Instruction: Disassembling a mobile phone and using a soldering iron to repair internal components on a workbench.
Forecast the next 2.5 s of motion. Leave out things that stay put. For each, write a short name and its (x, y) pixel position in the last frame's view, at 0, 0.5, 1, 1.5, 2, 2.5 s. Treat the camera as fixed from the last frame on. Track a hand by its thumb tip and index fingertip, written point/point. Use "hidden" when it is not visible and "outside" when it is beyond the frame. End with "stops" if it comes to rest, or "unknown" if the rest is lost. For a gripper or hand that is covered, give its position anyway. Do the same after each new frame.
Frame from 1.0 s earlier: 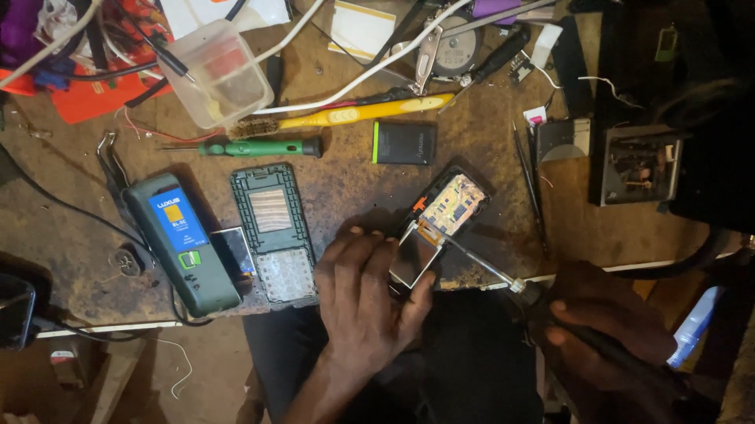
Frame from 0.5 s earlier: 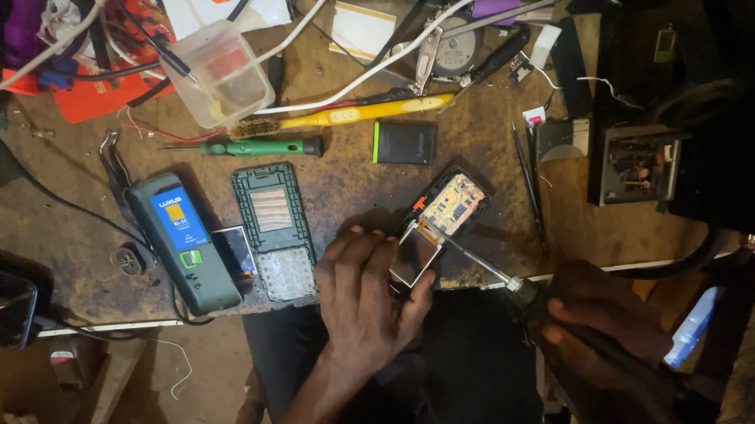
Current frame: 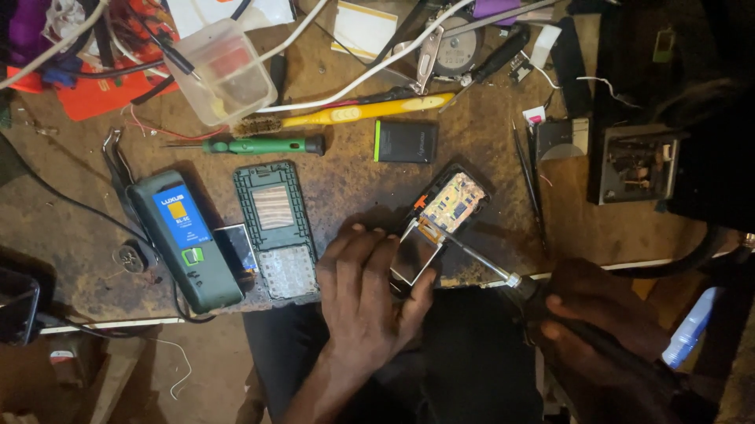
right hand: (544, 325)/(553, 302) (546, 324)/(549, 303) (540, 326)/(546, 301) (538, 324)/(546, 299) (531, 325)/(542, 296) (527, 321)/(537, 293)

